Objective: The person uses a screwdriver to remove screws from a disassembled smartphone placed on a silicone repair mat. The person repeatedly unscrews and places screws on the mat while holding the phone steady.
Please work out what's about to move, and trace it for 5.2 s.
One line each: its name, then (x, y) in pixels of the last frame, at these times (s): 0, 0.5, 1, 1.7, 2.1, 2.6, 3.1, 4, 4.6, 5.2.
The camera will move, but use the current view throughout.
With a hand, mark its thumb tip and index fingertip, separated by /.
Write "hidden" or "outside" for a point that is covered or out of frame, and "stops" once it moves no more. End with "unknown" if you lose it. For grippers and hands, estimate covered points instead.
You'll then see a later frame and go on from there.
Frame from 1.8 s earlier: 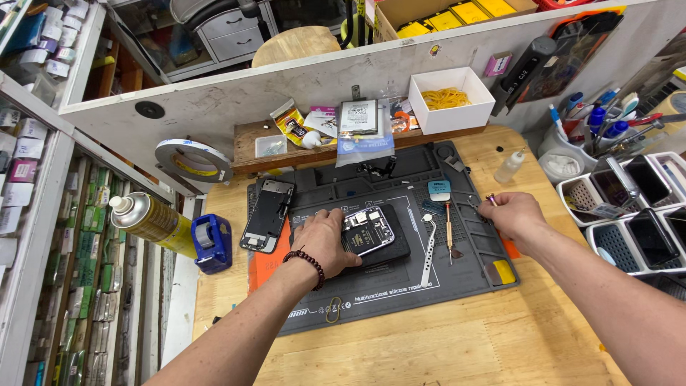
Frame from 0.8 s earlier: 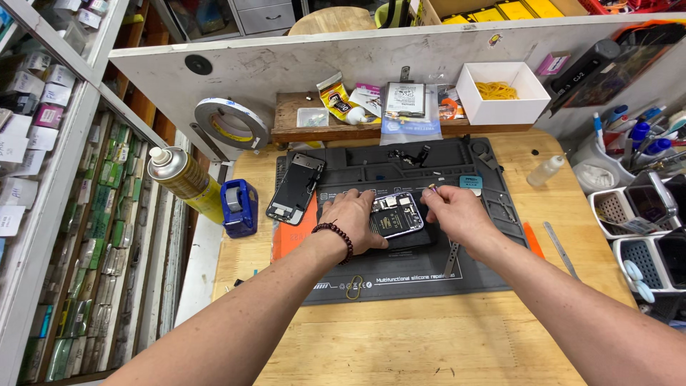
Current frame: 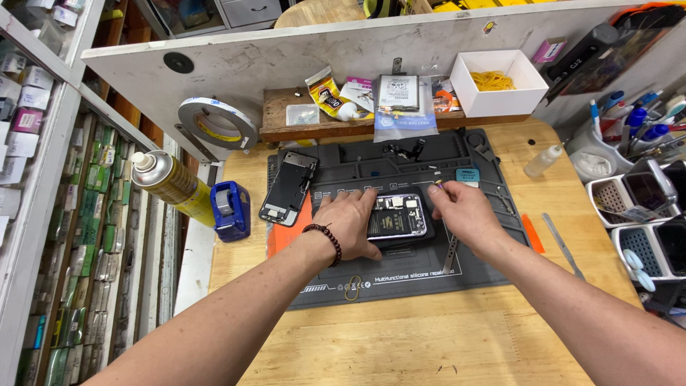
gold precision screwdriver with purple cap: (446, 194) (451, 192) (444, 201) (443, 202) (440, 204) (440, 204) (440, 203) (438, 204) (437, 205) (442, 207)
left hand: (378, 264)/(371, 195) (391, 245)/(374, 199) (391, 244)/(373, 200) (391, 245)/(374, 196) (392, 246)/(374, 195) (392, 244)/(375, 195) (393, 245)/(376, 198) (392, 246)/(374, 199) stops
right hand: (431, 188)/(432, 202) (436, 189)/(441, 209) (428, 199)/(431, 214) (427, 204)/(425, 194) stops

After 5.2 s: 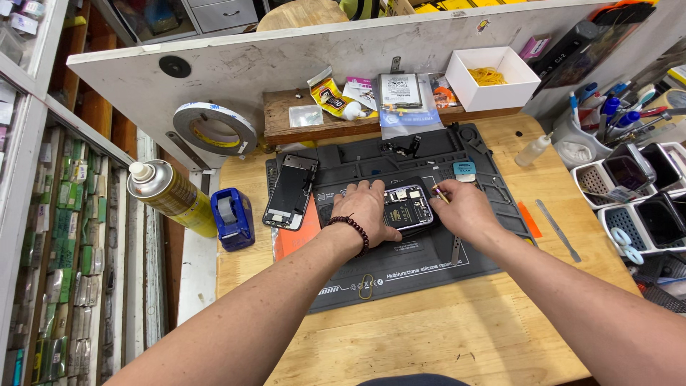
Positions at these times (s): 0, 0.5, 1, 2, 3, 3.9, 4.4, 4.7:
gold precision screwdriver with purple cap: (444, 198) (449, 213) (447, 214) (445, 217) (445, 207) (444, 207) (451, 199) (457, 167)
right hand: (432, 199)/(436, 190) (442, 218)/(446, 216) (445, 207)/(443, 211) (439, 215)/(442, 209) (438, 210)/(445, 202) (437, 215)/(446, 201) (443, 198)/(446, 195) (450, 165)/(459, 167)

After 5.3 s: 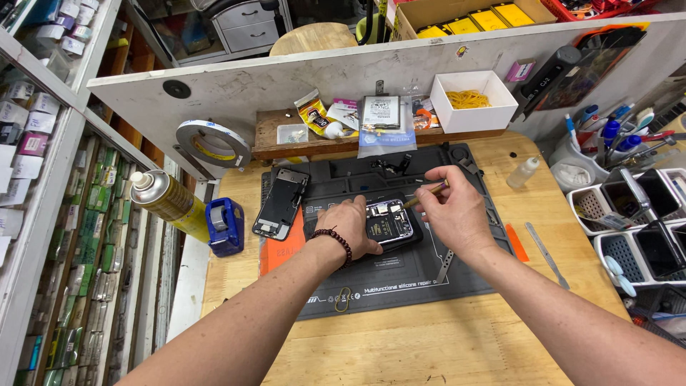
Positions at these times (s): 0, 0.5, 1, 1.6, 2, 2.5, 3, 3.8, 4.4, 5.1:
gold precision screwdriver with purple cap: (426, 195) (426, 200) (424, 199) (400, 202) hidden hidden hidden hidden hidden (438, 192)
right hand: (420, 192)/(427, 179) (425, 198)/(427, 183) (420, 198)/(420, 184) (395, 199)/(408, 197) (389, 198)/(394, 196) (394, 203)/(384, 194) (399, 201)/(394, 193) (395, 205)/(391, 198) (395, 205)/(392, 194) (434, 188)/(440, 178)

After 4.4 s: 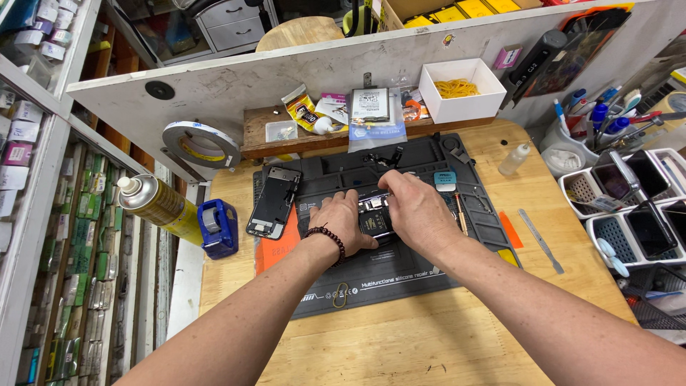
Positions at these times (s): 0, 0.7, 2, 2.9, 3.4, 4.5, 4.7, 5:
gold precision screwdriver with purple cap: hidden (431, 182) (409, 182) (412, 182) (435, 183) (430, 210) (428, 213) (426, 214)
left hand: (376, 249)/(353, 206) (376, 255)/(355, 211) (363, 200)/(351, 190) (373, 191)/(373, 186) (360, 183)/(364, 180) (380, 253)/(360, 208) stops
right hand: (388, 197)/(385, 185) (427, 178)/(433, 167) (407, 176)/(412, 170) (409, 175)/(414, 173) (432, 174)/(437, 172) (424, 206)/(422, 197) (422, 208)/(418, 199) (421, 210)/(417, 197)

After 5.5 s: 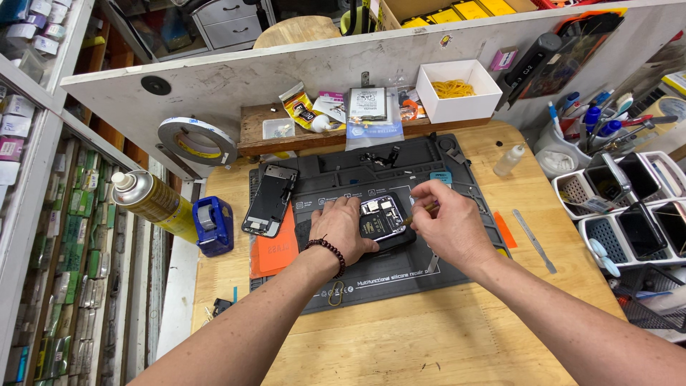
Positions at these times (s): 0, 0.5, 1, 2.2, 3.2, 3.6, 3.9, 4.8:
gold precision screwdriver with purple cap: (421, 211) (416, 200) (398, 196) (395, 195) (435, 177) (428, 181) (428, 183) (438, 184)
left hand: (377, 252)/(356, 208) (377, 252)/(356, 207) (376, 252)/(357, 208) (376, 251)/(356, 207) (388, 196)/(386, 185) (390, 193)/(391, 183) (393, 192)/(393, 186) (389, 188)/(391, 186)
right hand: (416, 209)/(414, 197) (411, 196)/(410, 185) (394, 196)/(396, 189) (395, 196)/(394, 190) (433, 176)/(434, 165) (427, 178)/(429, 169) (425, 179)/(427, 171) (435, 181)/(438, 171)

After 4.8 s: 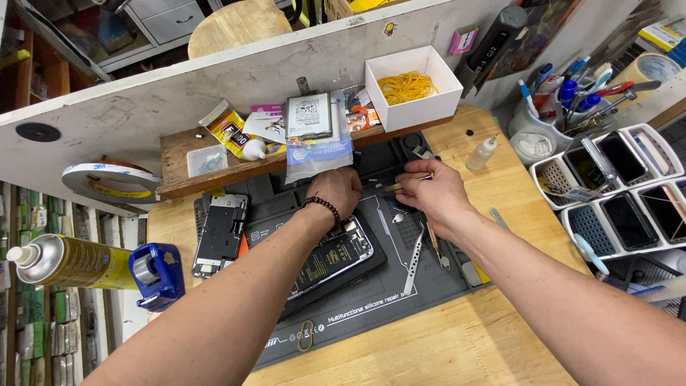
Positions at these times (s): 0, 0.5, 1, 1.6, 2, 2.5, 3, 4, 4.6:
gold precision screwdriver with purple cap: (406, 183) (409, 183) (404, 193) (385, 230) (383, 232) (384, 230) (371, 239) (352, 237) hidden
left hand: (355, 193)/(358, 189) (352, 191)/(358, 188) (331, 195)/(335, 192) (346, 274)/(324, 223) (345, 273)/(324, 223) stops
right hand: (402, 181)/(405, 168) (404, 181)/(406, 169) (401, 193)/(399, 176) (381, 231)/(374, 210) (381, 231)/(375, 212) (379, 230)/(375, 210) (366, 238)/(363, 225) (357, 248)/(350, 232) (349, 244)/(350, 235)

